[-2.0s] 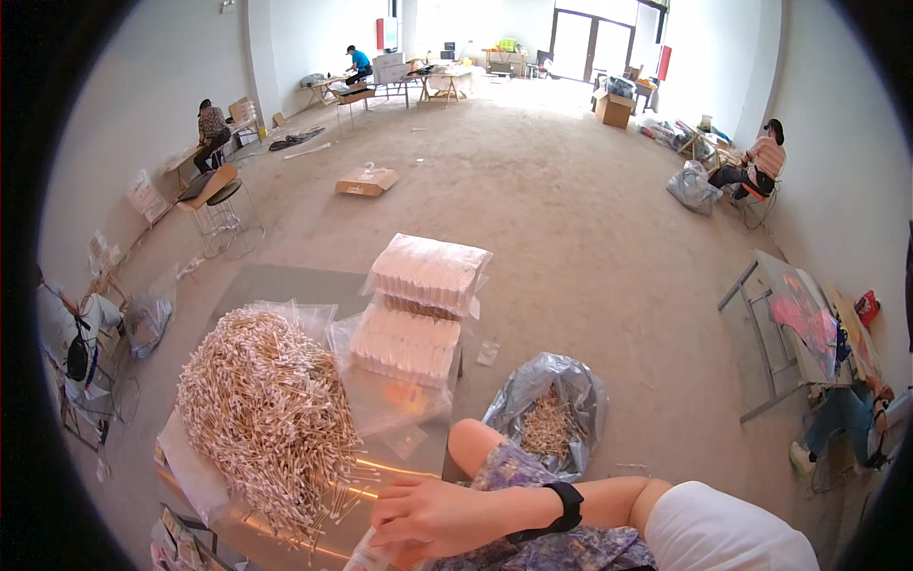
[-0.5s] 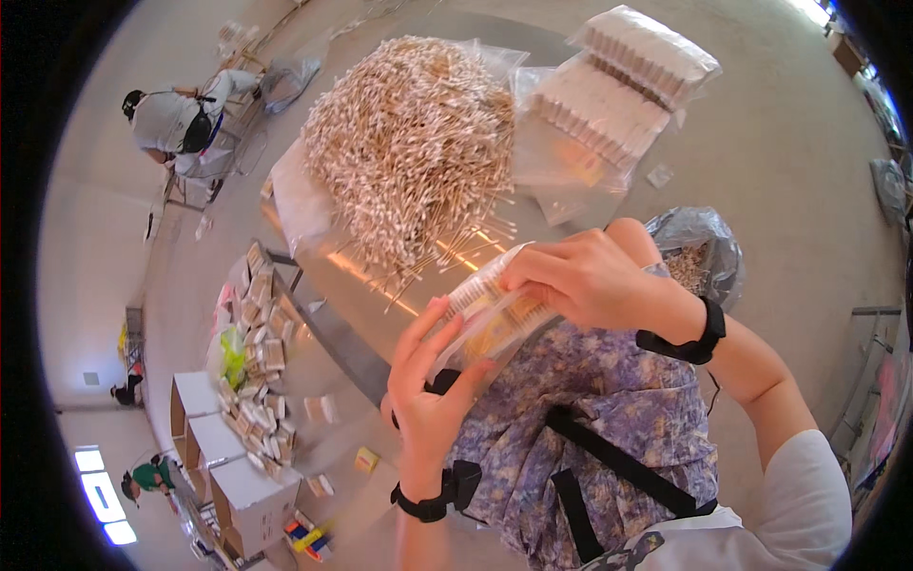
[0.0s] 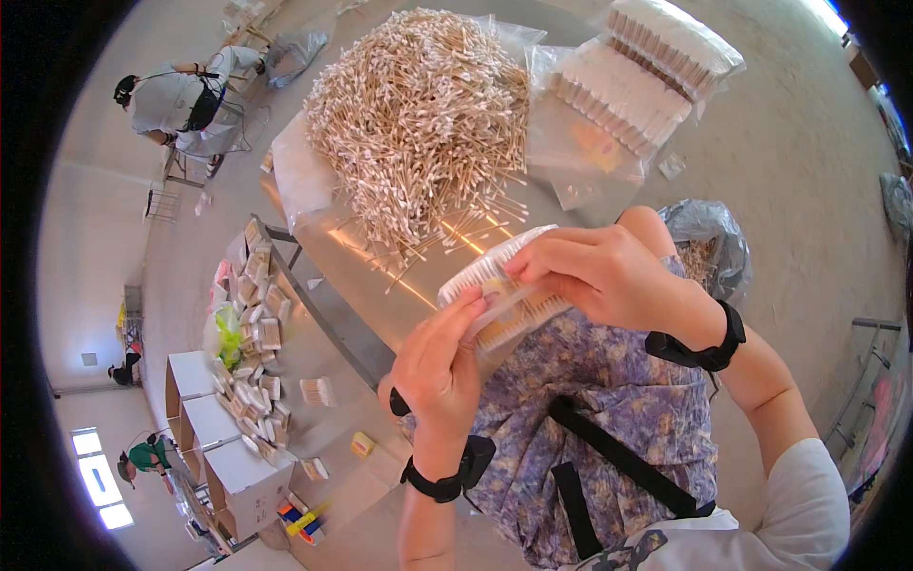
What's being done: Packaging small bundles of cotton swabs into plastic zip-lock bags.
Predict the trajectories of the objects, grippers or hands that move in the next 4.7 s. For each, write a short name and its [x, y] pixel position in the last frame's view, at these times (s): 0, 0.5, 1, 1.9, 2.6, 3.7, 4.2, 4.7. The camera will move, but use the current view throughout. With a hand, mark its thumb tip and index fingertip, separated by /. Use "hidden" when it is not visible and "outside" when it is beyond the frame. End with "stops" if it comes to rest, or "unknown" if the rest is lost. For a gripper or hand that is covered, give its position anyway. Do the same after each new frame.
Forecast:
large zip bag filled with swab packets: [502, 290] [507, 308] [499, 301] [496, 304] [487, 314] [626, 83] [625, 73] [625, 73]
left hand: [474, 322]/[475, 300] [500, 336]/[478, 318] [471, 315]/[466, 327] [545, 309]/[492, 261] [503, 339]/[436, 304] outside outside outside
right hand: [548, 290]/[531, 281] [543, 305]/[539, 293] [539, 292]/[520, 273] [530, 255]/[528, 227] [529, 260]/[521, 230] [681, 89]/[680, 89] [639, 277]/[639, 246] [632, 281]/[632, 251]

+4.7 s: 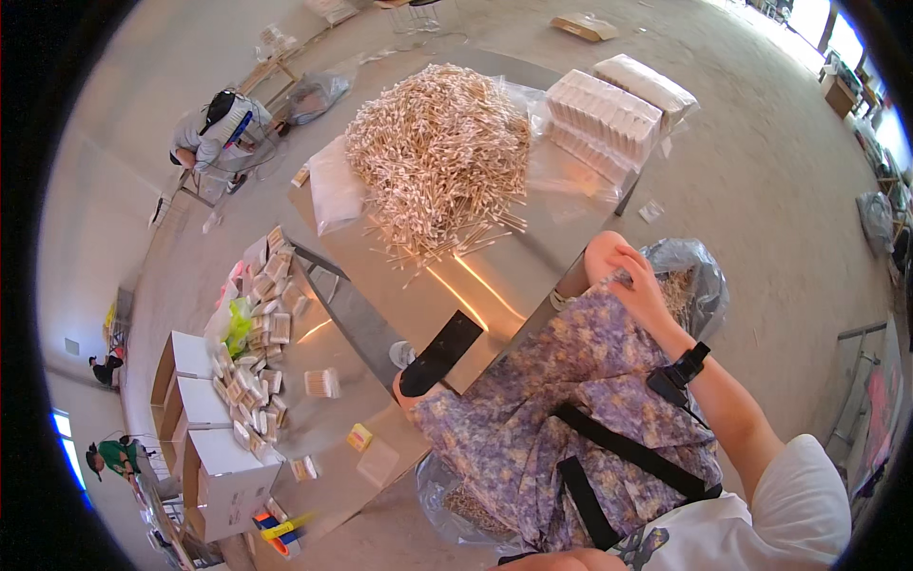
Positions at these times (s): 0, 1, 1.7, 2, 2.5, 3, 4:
large clear zip-lock bag: [569, 170] [567, 169] [557, 151] [549, 128] [424, 303] [442, 381] [469, 428]
left hand: outside outside outside outside [506, 434]/[477, 436] [472, 449]/[471, 441] [523, 439]/[501, 426]
right hand: [613, 286]/[611, 260] [574, 206]/[565, 192] [568, 156]/[567, 156] [571, 119]/[569, 121] [511, 392]/[495, 385] [508, 474]/[481, 457] [533, 446]/[521, 430]

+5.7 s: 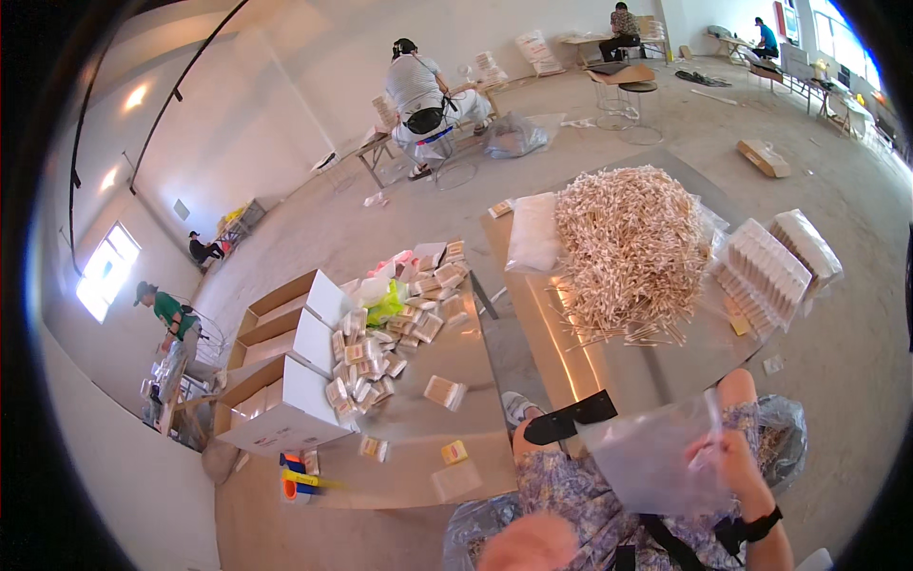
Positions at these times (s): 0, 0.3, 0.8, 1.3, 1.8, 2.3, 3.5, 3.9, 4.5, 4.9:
large clear zip-lock bag: [659, 457] [687, 441] [690, 433] [691, 434] [692, 433] [695, 430] [699, 432] [701, 433] [683, 336] [647, 371]
small swab packet with yellow label: [374, 448] [374, 448] [374, 448] [374, 448] [374, 448] [374, 448] [374, 448] [374, 448] [374, 448] [392, 430]
left hand: outside/[578, 570] outside outside outside outside outside outside outside [426, 447]/[404, 440] [419, 427]/[396, 419]
right hand: [698, 460]/[689, 455] [737, 438]/[734, 432] [746, 424]/[743, 420] [745, 428]/[742, 421] [753, 423]/[746, 418] [760, 424]/[749, 417] [750, 438]/[747, 420] [761, 422]/[753, 412] [684, 417]/[675, 406] [662, 436]/[656, 428]

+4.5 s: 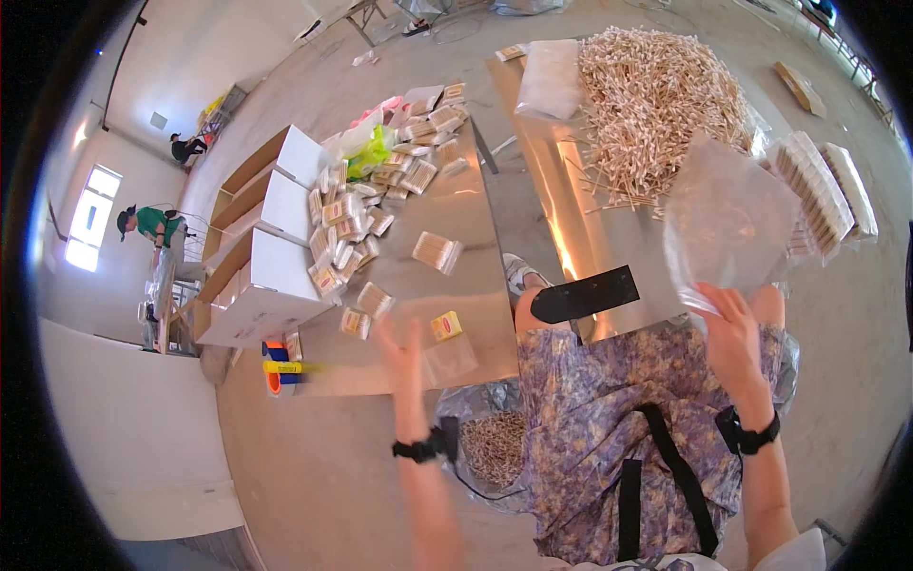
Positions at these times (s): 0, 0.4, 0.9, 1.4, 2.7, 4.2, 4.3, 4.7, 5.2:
large clear zip-lock bag: [728, 226] [674, 255] [677, 254] [677, 256] [693, 324] [693, 354] [690, 332] [713, 350] [706, 365]
small swab packet with yellow label: [355, 324] [384, 288] [406, 263] [727, 274] [750, 359] [705, 369] [705, 360] [720, 325] [698, 310]
small cotton swab packet: [374, 300] [393, 283] [442, 259] stops
left hand: [414, 321]/[389, 312] [407, 294]/[382, 286] [410, 283]/[386, 273] [571, 351]/[566, 337] [669, 397]/[673, 377] [743, 457]/[767, 419] [712, 441]/[727, 404] [717, 443]/[713, 436] [740, 494]/[753, 467]
right hand: [716, 322]/[708, 307] [682, 336]/[676, 324] [685, 341]/[683, 332] [679, 339]/[683, 318] [713, 378]/[733, 357] [694, 400]/[697, 363] [704, 362]/[704, 333] [695, 333]/[699, 301] [668, 333]/[668, 306]

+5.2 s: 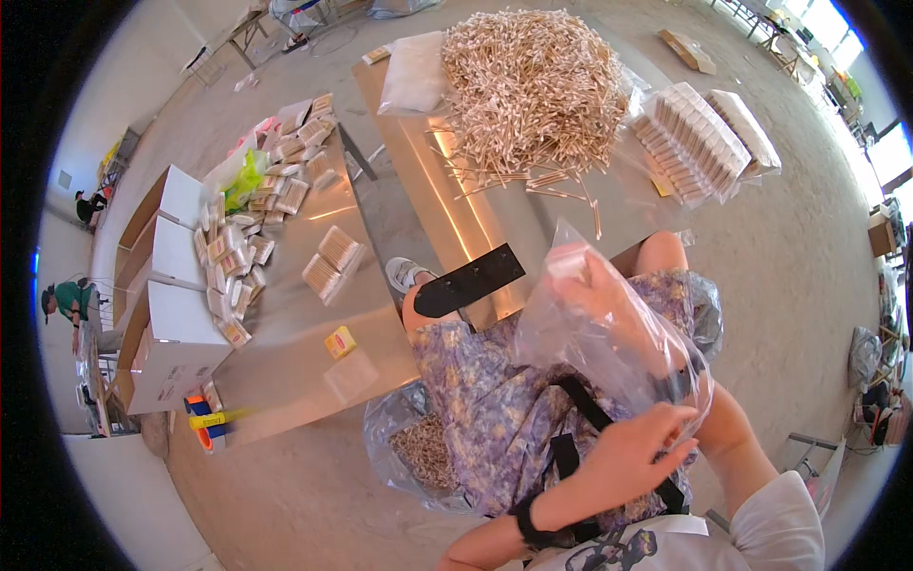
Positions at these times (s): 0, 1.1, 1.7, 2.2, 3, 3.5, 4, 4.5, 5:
large clear zip-lock bag: [606, 325] [588, 340] [592, 338] [588, 339] [608, 343] [588, 315] [573, 307] [587, 294] [577, 288]
small swab packet with yellow label: [573, 271] [574, 310] [577, 310] [545, 312] [564, 295] [527, 294] [528, 284] [538, 264] [519, 274]
left hand: [687, 443]/[691, 414] [532, 379]/[524, 369] [557, 388]/[562, 385] [555, 370]/[548, 352] [575, 380]/[570, 367] [546, 325]/[539, 305] [549, 313]/[543, 301] [555, 315]/[554, 305] [539, 320]/[546, 317]
right hand: [558, 302]/[553, 275] [560, 327]/[548, 296] [564, 331]/[565, 274] [583, 311]/[540, 311] [570, 303]/[563, 276] [534, 299]/[529, 281] [558, 303]/[551, 277] [559, 262]/[563, 234] [537, 278]/[528, 249]

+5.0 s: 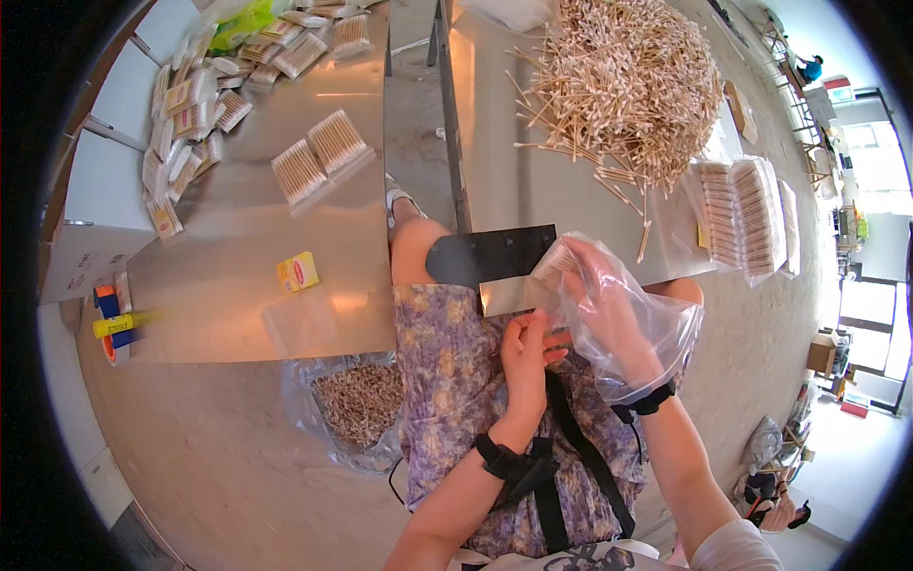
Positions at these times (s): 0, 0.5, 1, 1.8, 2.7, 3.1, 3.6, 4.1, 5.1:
large clear zip-lock bag: [616, 314] [614, 315] [621, 311] [628, 307] [619, 257] [612, 261] stops
small swab packet with yellow label: [561, 271] [559, 270] [571, 264] [581, 261] [583, 206] stops
small cotton swab packet: [300, 174] [300, 174] [300, 174] [300, 174] [324, 158] [301, 168] [561, 406] [590, 373] [678, 343]
small cotton swab packet: [340, 143] [340, 143] [340, 143] [340, 143] [352, 150] [334, 161] [593, 431] [618, 416] [678, 349]
left hand: [544, 320]/[549, 318] [551, 323]/[558, 328] [563, 314]/[562, 327] [548, 320]/[548, 323] [364, 167]/[325, 128] [342, 183]/[281, 146] [567, 449]/[545, 352] [548, 404]/[535, 352] [597, 338]/[580, 288]
right hand: [568, 278]/[570, 242] [566, 288]/[570, 248] [582, 282]/[575, 255] [584, 295]/[575, 261] [632, 324]/[615, 289] [651, 365]/[646, 337] [603, 409]/[601, 384] [637, 394]/[651, 374] [676, 361]/[700, 331]

